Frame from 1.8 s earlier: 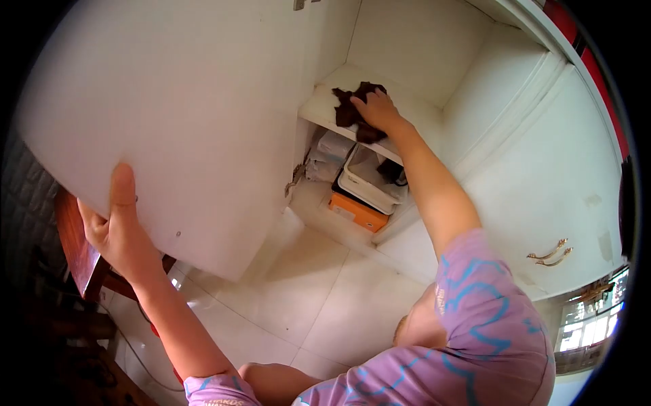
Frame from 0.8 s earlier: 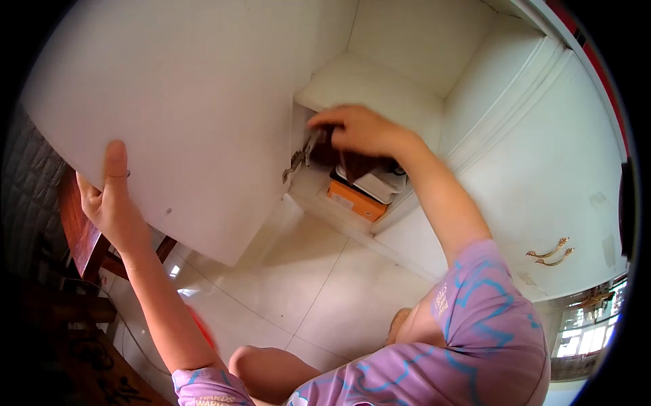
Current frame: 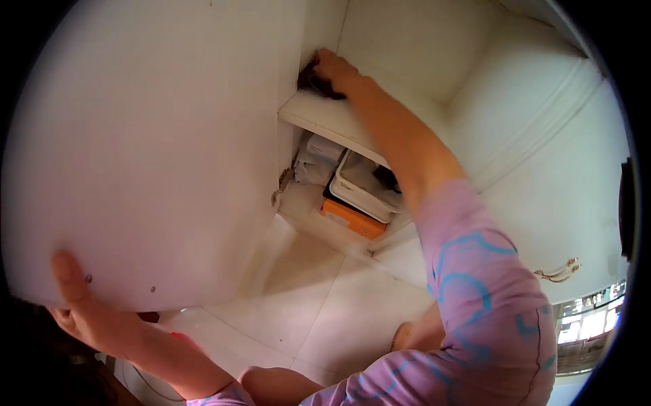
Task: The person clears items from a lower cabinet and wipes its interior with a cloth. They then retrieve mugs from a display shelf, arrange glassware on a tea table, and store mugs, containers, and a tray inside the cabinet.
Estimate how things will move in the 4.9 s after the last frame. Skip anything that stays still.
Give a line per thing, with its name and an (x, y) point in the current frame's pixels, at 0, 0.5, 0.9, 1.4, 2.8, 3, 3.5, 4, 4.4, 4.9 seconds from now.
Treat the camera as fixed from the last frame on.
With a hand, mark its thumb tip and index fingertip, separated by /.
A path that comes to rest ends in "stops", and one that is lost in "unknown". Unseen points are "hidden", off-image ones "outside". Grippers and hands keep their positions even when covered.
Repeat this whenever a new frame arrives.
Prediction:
dark brown cloth: (317, 81) (387, 85) (334, 95) (317, 35) outside outside (376, 61) (516, 48) (444, 162) (330, 320)
left hand: (60, 252)/(53, 243) (55, 243)/(50, 231) (51, 244)/(53, 231) (57, 252)/(49, 232) (62, 254)/(57, 233) (57, 243)/(58, 244) (58, 255)/(57, 242) (57, 251)/(53, 226) (64, 255)/(62, 228) (43, 314)/(18, 259)
right hand: (316, 69)/(321, 61) (379, 74)/(389, 72) (341, 52)/(358, 56) (318, 28)/(326, 18) outside outside (363, 72)/(362, 64) (487, 79)/(489, 67) (430, 146)/(435, 143) (347, 321)/(339, 309)

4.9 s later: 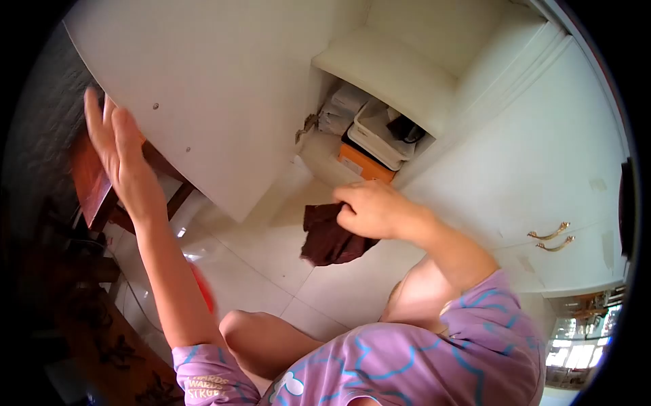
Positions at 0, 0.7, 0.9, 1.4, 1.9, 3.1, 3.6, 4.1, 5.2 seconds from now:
dark brown cloth: (334, 235) (347, 240) (345, 244) (317, 273) hidden hidden hidden hidden hidden
left hand: (122, 105)/(98, 93) (326, 278)/(321, 275) (350, 271)/(343, 271) (289, 400)/(274, 393) outside outside unknown
right hand: (347, 209)/(342, 205) (334, 225)/(327, 234) (332, 237)/(325, 239) (256, 289)/(257, 283) unknown

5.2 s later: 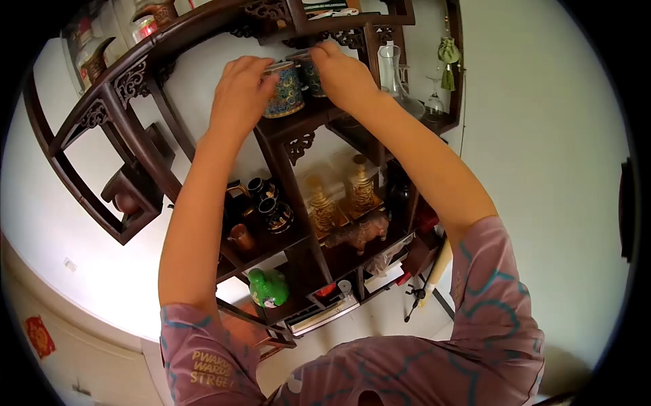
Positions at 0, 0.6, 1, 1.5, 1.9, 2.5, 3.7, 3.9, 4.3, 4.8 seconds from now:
blue floral patterned mug: (282, 90) (277, 92) (278, 91) (274, 92) (266, 96) (268, 95) (223, 120) (191, 161) (219, 291) (205, 315)
blue floral patterned mug: (315, 74) (315, 73) (314, 76) (313, 76) (317, 77) (330, 77) (275, 109) (246, 161) (258, 312) (237, 328)
blue floral patterned mug: hidden hidden hidden hidden hidden hidden (319, 69) (319, 69) (300, 63) (300, 69)
left hand: (269, 71)/(267, 59) (293, 77)/(270, 63) (289, 82)/(261, 64) (267, 81)/(239, 76) (253, 82)/(251, 77) (250, 80)/(253, 73) (218, 74)/(225, 73) (185, 127)/(193, 125) (199, 289)/(207, 289) (188, 316)/(193, 314)
right hand: (319, 66)/(313, 53) (318, 73)/(317, 58) (311, 81)/(328, 47) (305, 86)/(333, 46) (307, 87)/(334, 49) (325, 88)/(354, 36) (303, 94)/(288, 69) (301, 94)/(278, 88) (283, 77)/(289, 79) (293, 79)/(305, 82)

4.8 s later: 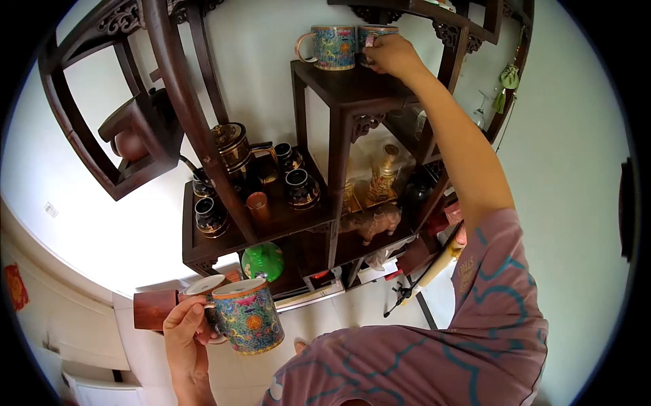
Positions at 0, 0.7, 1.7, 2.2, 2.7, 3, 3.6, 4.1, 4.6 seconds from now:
blue floral patterned mug: (207, 296) (197, 312) (193, 312) (187, 315) (194, 337) (206, 351) (236, 386) outside outside
blue floral patterned mug: (248, 317) (233, 327) (225, 323) (214, 327) (221, 342) (234, 353) (264, 375) outside outside
blue floral patterned mug: (335, 48) (335, 39) (323, 49) (323, 62) (334, 64) (341, 66) (338, 59) (384, 198) (156, 383)
blue floral patterned mug: (377, 43) (380, 52) (391, 44) hidden hidden hidden hidden hidden (137, 340)
left hand: (196, 304)/(201, 301) (190, 318)/(195, 314) (188, 314)/(193, 311) (181, 319)/(187, 315) (186, 343)/(191, 337) (197, 355)/(200, 348) (234, 384)/(237, 377) outside/(233, 405) outside
right hand: (364, 50)/(374, 57) (267, 53)/(282, 44) (321, 44)/(357, 32) (339, 46)/(360, 42) (347, 39)/(357, 56) (362, 35)/(374, 39) (376, 49)/(377, 36) (382, 163)/(386, 140) (140, 364)/(153, 362)

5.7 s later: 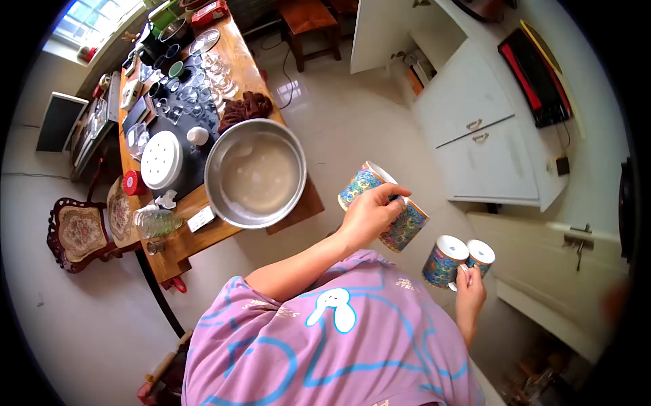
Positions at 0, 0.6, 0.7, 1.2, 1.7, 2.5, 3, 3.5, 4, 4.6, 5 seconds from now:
blue floral patterned mug: (364, 187) (374, 71) (371, 68) (377, 69) (375, 65) (375, 66) stops
blue floral patterned mug: (403, 223) (404, 84) (400, 78) (400, 76) (396, 72) stops
blue floral patterned mug: (445, 262) (429, 92) (417, 70) (422, 36) (432, 34) (432, 37) (431, 35) (442, 31) (443, 27) stops
blue floral patterned mug: (478, 259) (453, 59) (438, 41) (436, 25) (441, 26) (445, 37) (434, 24) (434, 24) (434, 24) (442, 32) (443, 29)
left hand: (401, 205)/(406, 199) (392, 75)/(392, 76) (385, 71)/(387, 73) (389, 73)/(391, 75) (387, 69)/(388, 72) stops
right hand: (460, 271)/(465, 280) (441, 87)/(449, 93) (428, 64)/(436, 71) (428, 33)/(431, 38) (437, 34)/(439, 39) (444, 50)/(447, 49) (431, 36)/(434, 30) (443, 30)/(443, 27) (443, 29)/(445, 24) (445, 43)/(449, 37) (450, 38)/(450, 33)

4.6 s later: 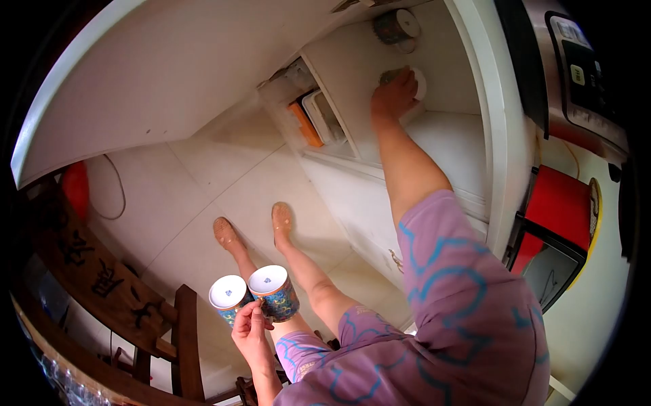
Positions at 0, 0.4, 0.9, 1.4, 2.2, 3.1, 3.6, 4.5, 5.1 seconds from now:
blue floral patterned mug: (231, 298) (232, 296) (232, 294) (221, 289) (209, 297) (227, 287) (237, 279) (252, 369) outside
blue floral patterned mug: (274, 292) (274, 288) (275, 286) (267, 284) (374, 105) (397, 91) (415, 86) (427, 120) (427, 120)
blue floral patterned mug: (405, 84) (405, 61) (409, 55) stops
left hand: (256, 308)/(259, 303) (255, 302)/(258, 297) (257, 302)/(259, 297) (242, 307)/(239, 295) (218, 317)/(215, 307) (236, 309)/(232, 298) (244, 301)/(242, 291) (275, 371)/(277, 364) outside
right hand: (391, 81)/(406, 68) (404, 68)/(410, 57) (414, 63)/(415, 56) (283, 215)/(266, 197) (359, 110)/(384, 72) (386, 95)/(403, 84) (406, 94)/(420, 80) unknown

